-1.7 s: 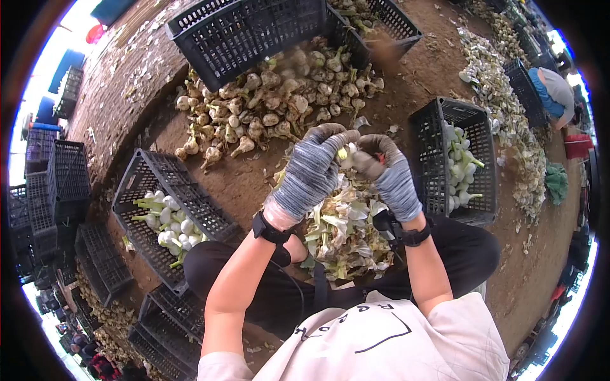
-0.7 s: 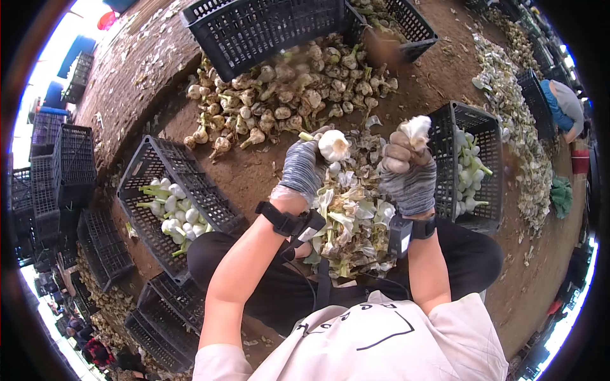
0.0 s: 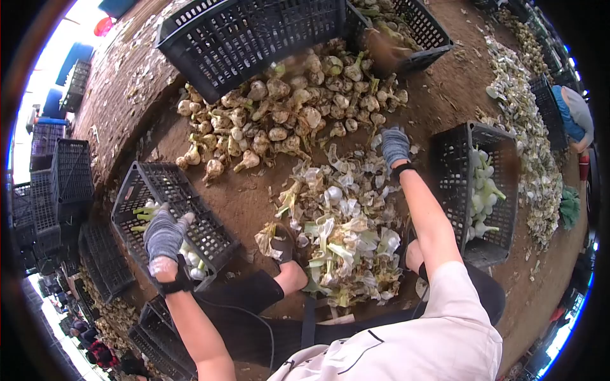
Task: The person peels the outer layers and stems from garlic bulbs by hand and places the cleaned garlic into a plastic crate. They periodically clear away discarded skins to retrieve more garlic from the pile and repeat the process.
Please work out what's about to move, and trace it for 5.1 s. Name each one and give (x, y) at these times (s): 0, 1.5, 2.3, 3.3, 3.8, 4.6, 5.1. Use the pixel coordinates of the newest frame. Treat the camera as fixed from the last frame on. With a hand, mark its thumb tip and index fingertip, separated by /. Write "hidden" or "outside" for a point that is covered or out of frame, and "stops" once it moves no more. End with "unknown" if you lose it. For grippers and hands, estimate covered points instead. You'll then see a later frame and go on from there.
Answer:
garlic bulb with long stem: hidden (321, 222) (305, 235) (328, 237) (324, 242) (337, 234) (338, 256)
small red-handled knife: hidden hidden hidden hidden hidden (388, 261) (391, 238)
left hand: (188, 217)/(165, 204) (311, 241)/(320, 202) (282, 218)/(304, 219) (314, 253)/(301, 207) (311, 235)/(339, 224) (331, 245)/(331, 225) (322, 261)/(334, 237)
right hand: (384, 133)/(387, 128) (344, 223)/(344, 201) (330, 244)/(326, 225) (354, 222)/(349, 217) (383, 230)/(367, 225) (359, 259)/(375, 218) (374, 234)/(374, 222)

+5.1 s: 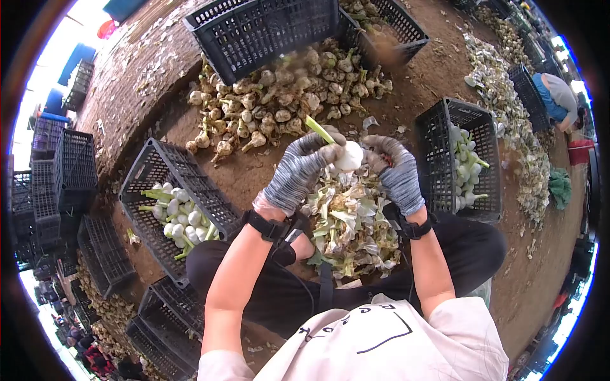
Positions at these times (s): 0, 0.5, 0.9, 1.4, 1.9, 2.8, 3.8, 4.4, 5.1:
garlic bulb with long stem: (349, 155) (332, 136) (331, 145) (336, 150) (321, 143) (215, 179) hidden hidden hidden
heap of garlic skins: (351, 221) (351, 221) (351, 221) (351, 221) (351, 221) (351, 221) (351, 221) (354, 200) (355, 257)
small red-handled knife: (387, 160) (385, 159) (377, 156) (366, 154) hidden hidden hidden hidden hidden
left hand: (338, 155)/(344, 145) (314, 129)/(318, 131) (320, 133)/(319, 137) (333, 143)/(330, 136) (307, 133)/(307, 129) (202, 163)/(200, 166) (277, 189)/(262, 174) (287, 179)/(288, 175) (363, 266)/(361, 261)
right hand: (373, 158)/(371, 149) (359, 163)/(359, 142) (372, 129)/(363, 129) (350, 151)/(349, 142) (351, 148)/(350, 146) (337, 169)/(340, 167) (441, 135)/(426, 130) (325, 169)/(329, 161) (376, 278)/(378, 275)

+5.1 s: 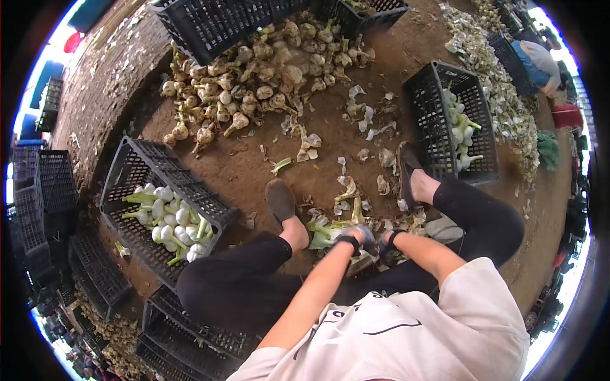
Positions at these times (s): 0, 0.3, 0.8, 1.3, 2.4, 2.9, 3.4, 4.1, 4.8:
heap of garlic skins: (357, 233) (434, 209) stops
peeled garlic bulb with green stem: hidden hidden hidden (467, 132) (400, 155) (434, 122) (414, 124) (408, 116) (221, 89)
peeled garlic bulb with green stem: hidden hidden hidden hidden (456, 163) (440, 111) (416, 108) (409, 99) (251, 58)
peeled garlic bulb with green stem: hidden hidden hidden hidden hidden hidden (466, 155) (475, 138) (227, 34)
peeled garlic bulb with green stem: hidden hidden hidden hidden (468, 155) (470, 146) (471, 138) (480, 116) (374, 32)
left hand: (369, 241)/(366, 237) (329, 164)/(328, 167) outside (368, 30)/(368, 38) (397, 132)/(409, 140) (440, 101)/(438, 108) (406, 97)/(422, 110) (397, 88)/(418, 97) (186, 23)/(232, 22)
right hand: (384, 252)/(385, 248) (382, 151)/(381, 138) (516, 149)/(510, 139) (451, 125)/(454, 130) (456, 162)/(459, 160) (471, 131)/(465, 135) (473, 139)/(471, 136) (481, 117)/(479, 109) (383, 37)/(372, 31)

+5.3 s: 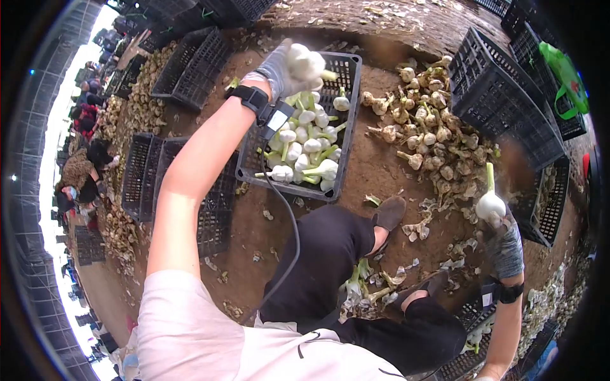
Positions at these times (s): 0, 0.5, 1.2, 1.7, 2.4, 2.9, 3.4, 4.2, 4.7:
peeled garlic bulb with green stem: (306, 64) (327, 92) hidden hidden hidden hidden hidden hidden hidden
peeled garlic bulb with green stem: (490, 207) (379, 184) hidden hidden hidden hidden hidden hidden hidden
small peeled garlic bulb: hidden hidden hidden (284, 113) hidden hidden (283, 134) (493, 267) (455, 352)
small peeled garlic bulb: hidden hidden hidden hidden hidden hidden hidden (477, 277) (449, 356)
left hand: (294, 39)/(311, 54) (390, 170)/(395, 171) (317, 150)/(321, 139) (278, 106)/(291, 106) (326, 147)/(332, 139) (317, 143)/(311, 134) (288, 134)/(286, 128) (498, 301)/(510, 283) (478, 294)/(474, 288)
right hand: (497, 213)/(494, 198) (410, 204)/(414, 167) (453, 292)/(454, 286) (463, 307)/(464, 301) (456, 298)/(457, 293) (457, 308)/(460, 303) (459, 304)/(461, 297) (510, 290)/(503, 277) (467, 362)/(466, 362)

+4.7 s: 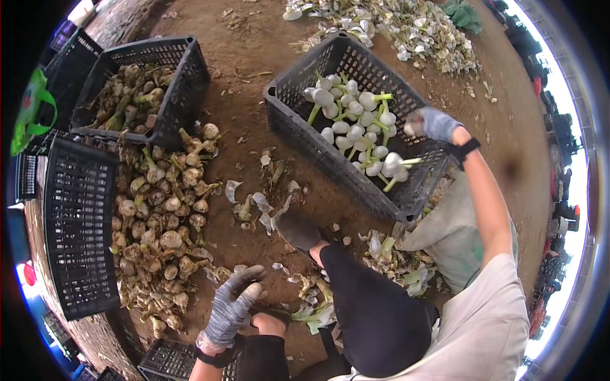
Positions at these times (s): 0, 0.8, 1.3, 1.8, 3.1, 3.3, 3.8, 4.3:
small red-handled knife: hidden (349, 140) (346, 125) (343, 112) hidden hidden hidden hidden
peeled garlic bulb with green stem: (368, 100) (310, 152) (264, 250) (256, 254) hidden hidden hidden hidden
peeled garlic bulb with green stem: (323, 97) (323, 97) (316, 94) (268, 214) hidden hidden hidden hidden
peeled garlic bulb with green stem: hidden hidden hidden hidden hidden hidden (341, 130) (224, 233)
left hand: (260, 289)/(260, 271) (264, 222)/(257, 187) (261, 233)/(258, 200) (243, 225)/(242, 200) (202, 335)/(188, 320) (193, 341)/(175, 326) (150, 314)/(154, 306) (177, 289)/(197, 261)
right hand: (408, 131)/(408, 126) (341, 152)/(327, 135) (324, 95)/(324, 88) (331, 128)/(317, 118) (342, 142)/(343, 128) (352, 141)/(349, 126) (346, 134)/(342, 124) (229, 242)/(215, 205)

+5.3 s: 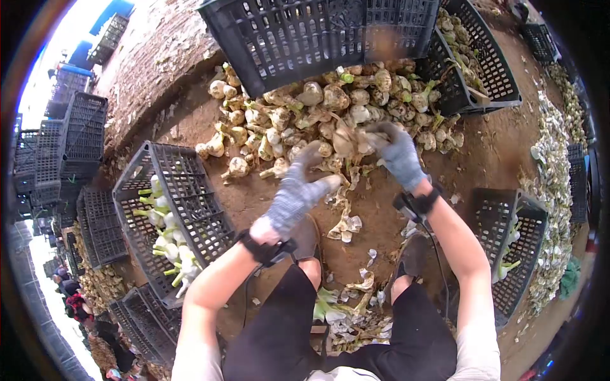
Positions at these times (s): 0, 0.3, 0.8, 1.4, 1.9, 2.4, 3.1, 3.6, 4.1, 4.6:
garlic bulb with thick stem: (345, 141) (384, 185) (377, 187) (404, 206) (400, 204) (398, 214) (390, 207) (399, 205) (380, 202) (394, 207)
left hand: (341, 179)/(321, 145) (389, 211)/(385, 164) (387, 206)/(374, 174) (408, 229)/(397, 193) (409, 225)/(398, 190) (396, 192)/(403, 200) (388, 187)/(388, 192) (398, 213)/(393, 197) (370, 188)/(382, 185) (381, 192)/(386, 194)
right hand: (371, 138)/(368, 132) (406, 196)/(410, 181) (398, 264)/(397, 239) (420, 204)/(414, 195) (414, 204)/(410, 193) (412, 219)/(411, 204) (400, 217)/(398, 208) (404, 217)/(403, 202) (404, 219)/(398, 220) (399, 220)/(404, 198)

